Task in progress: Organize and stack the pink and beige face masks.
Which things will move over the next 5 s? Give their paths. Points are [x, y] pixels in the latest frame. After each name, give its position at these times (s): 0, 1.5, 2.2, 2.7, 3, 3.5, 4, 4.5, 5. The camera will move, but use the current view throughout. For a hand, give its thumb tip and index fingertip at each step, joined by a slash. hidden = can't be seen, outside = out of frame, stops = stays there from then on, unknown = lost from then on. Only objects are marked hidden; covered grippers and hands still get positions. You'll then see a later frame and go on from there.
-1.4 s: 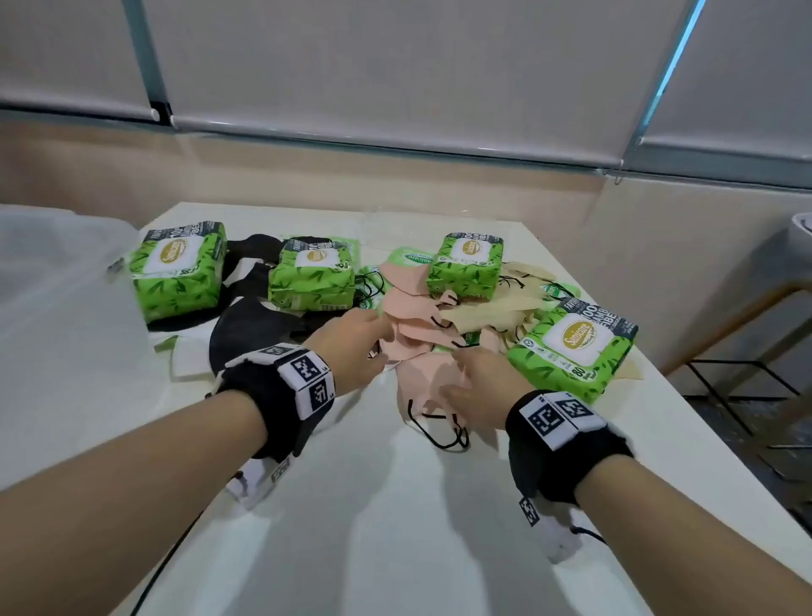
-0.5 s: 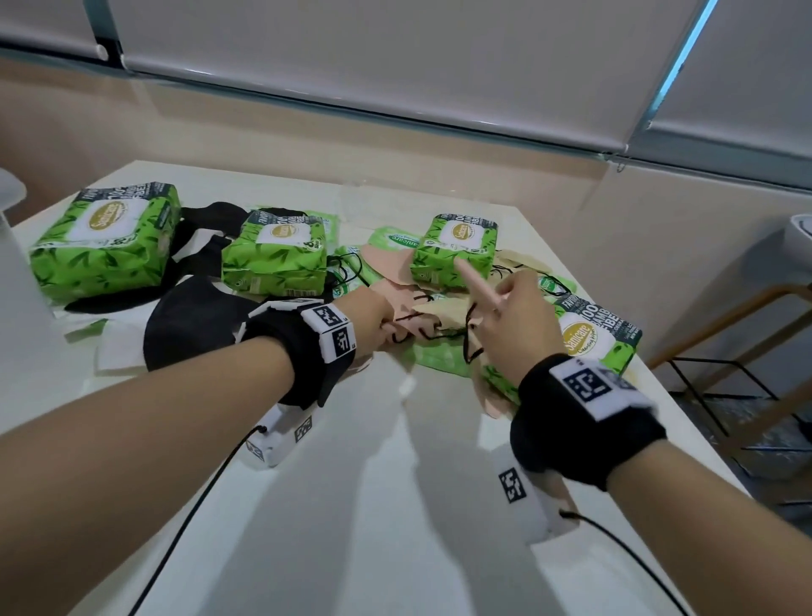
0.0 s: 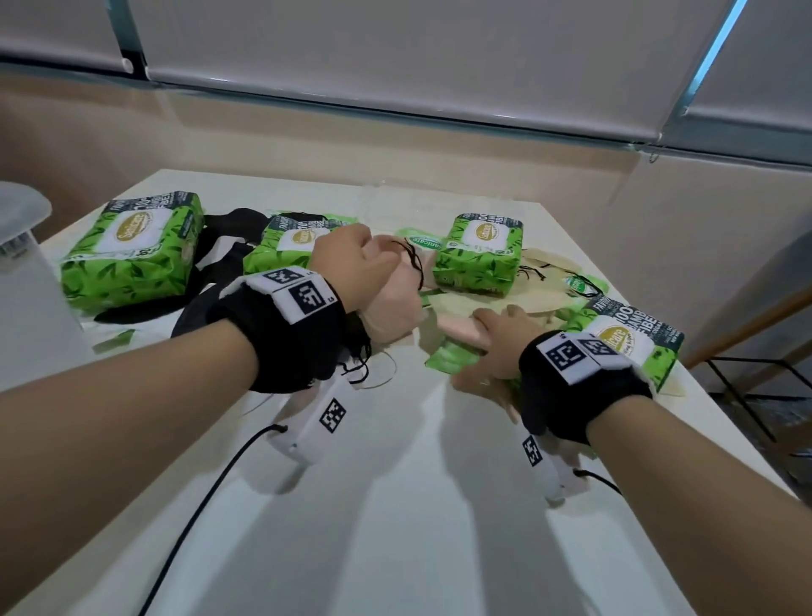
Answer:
stack of pink face masks: [393, 300] [422, 409] [400, 344] [436, 533] [443, 515] [356, 501] [380, 423] [387, 474] [478, 459]
pink face mask: [463, 333] [485, 433] [544, 527] outside outside [577, 469] [604, 544] [587, 569] [609, 568]
beige face mask: [463, 309] [514, 379] outside hidden hidden hidden hidden hidden hidden
left hand: [392, 251]/[364, 262] [438, 354]/[431, 317] [354, 317]/[357, 307] [452, 445]/[432, 440] [420, 412]/[396, 410] [356, 403]/[352, 381] [333, 362]/[367, 364] [350, 414]/[342, 386] [261, 388]/[324, 309]
right hand: [456, 378]/[476, 325] [424, 385]/[399, 350] [495, 476]/[469, 412] [503, 559]/[468, 484] [504, 593]/[460, 512] [571, 440]/[573, 386] [534, 504]/[535, 442] [500, 443]/[517, 468] [532, 441]/[530, 435]

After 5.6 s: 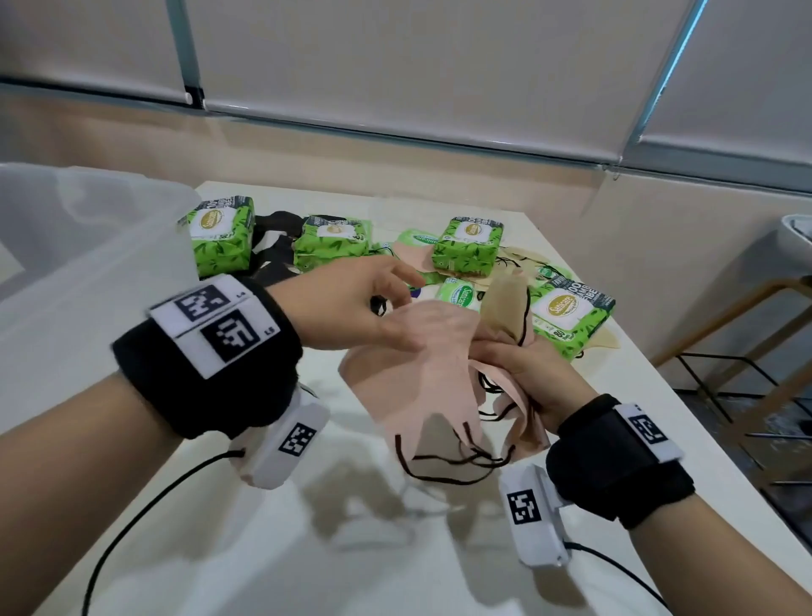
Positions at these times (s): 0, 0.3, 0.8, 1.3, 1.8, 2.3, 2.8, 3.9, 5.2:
stack of pink face masks: [416, 378] [421, 377] [427, 328] [427, 339] [403, 343] [420, 350] [378, 309] [398, 330] [395, 359]
pink face mask: [523, 419] [523, 427] [490, 365] [525, 379] [525, 385] [515, 393] [550, 398] [539, 392] [537, 380]
beige face mask: [505, 307] [492, 304] [504, 280] [517, 281] [498, 297] [461, 309] [499, 306] [492, 307] [458, 322]
left hand: [426, 347]/[408, 335] [439, 355]/[414, 333] [448, 306]/[442, 314] [420, 315]/[413, 317] [401, 311]/[396, 323] [422, 309]/[424, 321] [367, 293]/[379, 292] [374, 298]/[382, 273] [421, 322]/[405, 325]
right hand: [466, 352]/[471, 349] [452, 353]/[459, 361] [472, 312]/[467, 305] [496, 319]/[491, 317] [497, 354]/[491, 319] [461, 359]/[462, 333] [480, 358]/[469, 325] [517, 322]/[527, 266] [493, 344]/[498, 350]

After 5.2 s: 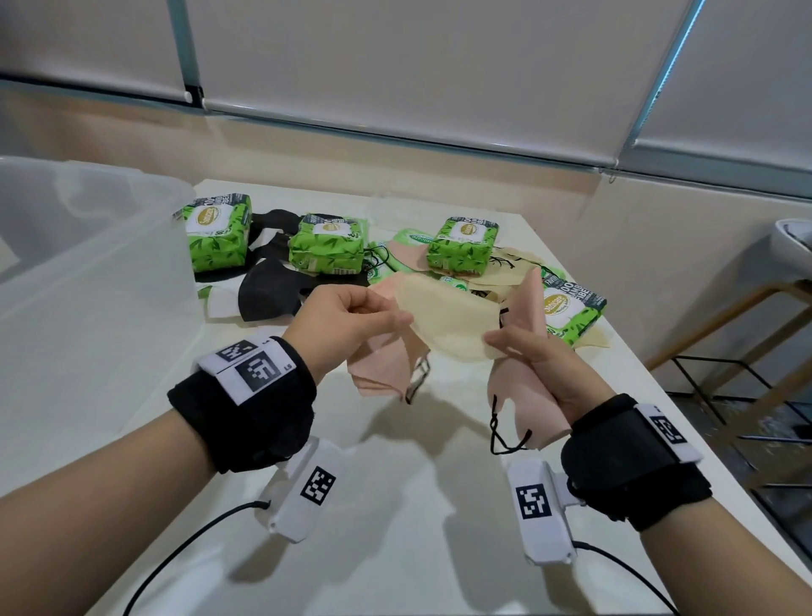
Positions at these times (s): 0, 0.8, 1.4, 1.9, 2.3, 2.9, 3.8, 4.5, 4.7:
stack of pink face masks: [384, 353] [405, 328] [419, 373] [416, 345] [399, 328] [447, 339] [397, 324] [426, 363] [431, 365]
pink face mask: [524, 375] [542, 362] [531, 365] [512, 359] [485, 352] [495, 329] [463, 336] [464, 356] hidden
beige face mask: [447, 318] [479, 360] hidden hidden hidden hidden hidden hidden hidden
left hand: [411, 317]/[395, 320] [403, 333]/[412, 288] [443, 361]/[439, 346] [449, 322]/[411, 297] [382, 304]/[410, 311] [468, 359]/[452, 343] [407, 301]/[418, 296] [449, 335]/[430, 339] [457, 333]/[436, 338]
right hand: [481, 339]/[486, 345] [508, 326]/[518, 316] [495, 330]/[501, 331] [485, 302]/[470, 323] [474, 339]/[477, 329] [462, 315]/[440, 321] [448, 384]/[454, 362] [487, 326]/[475, 318] [470, 331]/[464, 324]

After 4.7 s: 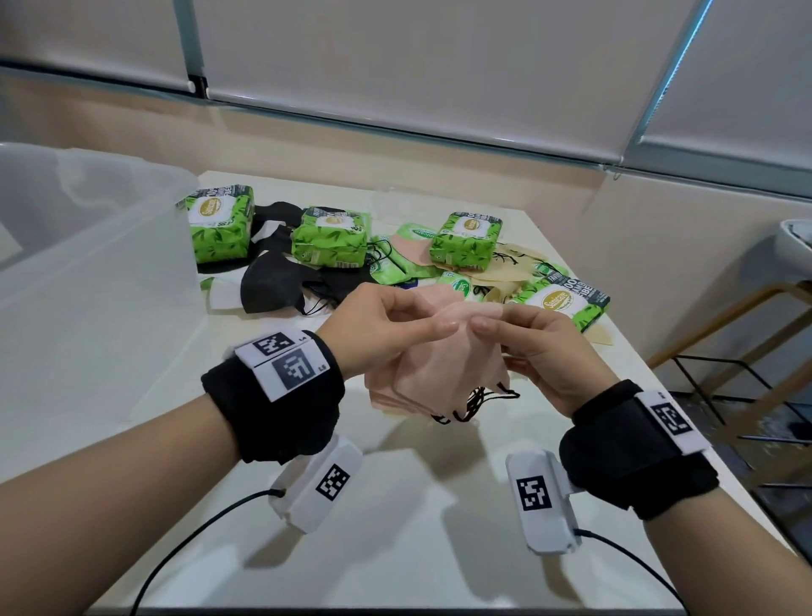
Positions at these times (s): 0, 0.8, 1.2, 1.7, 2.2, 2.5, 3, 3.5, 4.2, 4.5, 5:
stack of pink face masks: [434, 358] [435, 326] [416, 292] [401, 280] [389, 274] [379, 267] [376, 273] [374, 267] [355, 264] [360, 262] [364, 258]
green wet wipes pack: [558, 305] [558, 305] [546, 313] [524, 301] [471, 225] [412, 191] [394, 216] stops
pink face mask: [412, 249] [412, 249] hidden hidden hidden hidden hidden hidden [407, 256] [409, 257] [418, 224]
left hand: [461, 326]/[440, 331] [452, 319]/[434, 254] [418, 284]/[409, 237] [406, 271]/[392, 231] [385, 269]/[380, 248] [377, 259]/[376, 243] [376, 266]/[375, 252] [373, 262]/[370, 246] [354, 256]/[350, 242] [363, 255]/[359, 243] [362, 253]/[367, 243]
right hand: [474, 325]/[468, 318] [464, 294]/[464, 313] [526, 322]/[546, 339] [530, 297]/[535, 300] [492, 226]/[495, 234] [431, 201]/[425, 203] [404, 256]/[412, 247] [423, 272]/[433, 268] [410, 261]/[421, 257] [428, 263]/[432, 261] [440, 228]/[440, 236]

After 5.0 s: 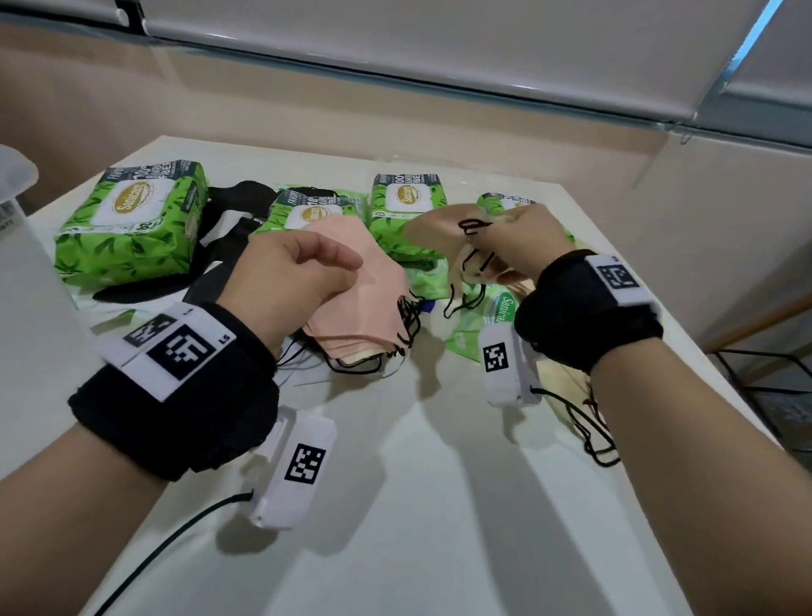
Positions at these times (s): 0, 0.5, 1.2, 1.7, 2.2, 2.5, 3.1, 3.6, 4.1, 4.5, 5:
stack of pink face masks: [358, 290] [425, 309] [417, 342] [425, 318] [432, 268] [438, 290] [430, 316] [427, 322] [430, 289] [440, 332] [465, 329]
pink face mask: [444, 230] [446, 274] [429, 326] hidden hidden hidden hidden hidden hidden hidden hidden
beige face mask: [480, 260] [483, 312] [500, 308] [512, 305] [530, 304] [524, 304] [496, 311] [507, 297] [547, 291] [471, 307] [470, 347]
left hand: [355, 279]/[363, 267] [440, 270]/[435, 294] [416, 338]/[410, 340] [428, 301]/[415, 301] [403, 267]/[450, 245] [489, 268]/[469, 268] [477, 279]/[459, 288] [477, 299]/[453, 295] [440, 257]/[454, 253] [488, 293]/[481, 291] [469, 304]/[472, 311]
right hand: [474, 230]/[475, 243] [430, 320]/[440, 314] [454, 293]/[451, 290] [485, 322]/[483, 278] [538, 276]/[536, 281] [545, 258]/[534, 271] [522, 263]/[500, 276] [532, 302]/[528, 296] [552, 278]/[558, 274] [522, 255]/[499, 285] [511, 269]/[500, 336]

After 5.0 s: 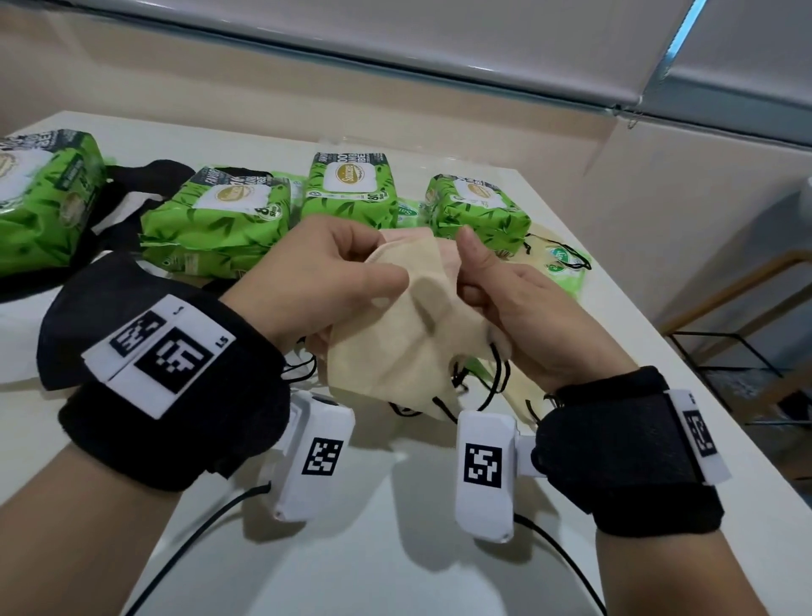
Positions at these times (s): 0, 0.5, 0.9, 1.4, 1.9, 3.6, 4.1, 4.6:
stack of pink face masks: [400, 311] [409, 337] [405, 353] [447, 332] [438, 323] hidden [303, 218] [313, 231]
green wet wipes pack: [477, 211] [477, 211] [477, 211] [477, 211] [477, 211] hidden [412, 174] [413, 181]
beige face mask: [406, 333] [404, 295] [415, 288] [381, 247] [381, 272] hidden hidden hidden
bunch of beige and pink masks: [533, 257] [533, 257] [533, 257] [533, 257] [533, 257] [533, 257] [533, 257] [442, 212]
left hand: [402, 281]/[409, 291] [402, 247]/[411, 250] [414, 251]/[402, 257] [357, 204]/[344, 193] [424, 218]/[408, 263] unknown
right hand: [447, 234]/[443, 319] [440, 274]/[416, 295] [448, 258]/[408, 295] [455, 284]/[441, 291] [445, 290]/[450, 308] unknown

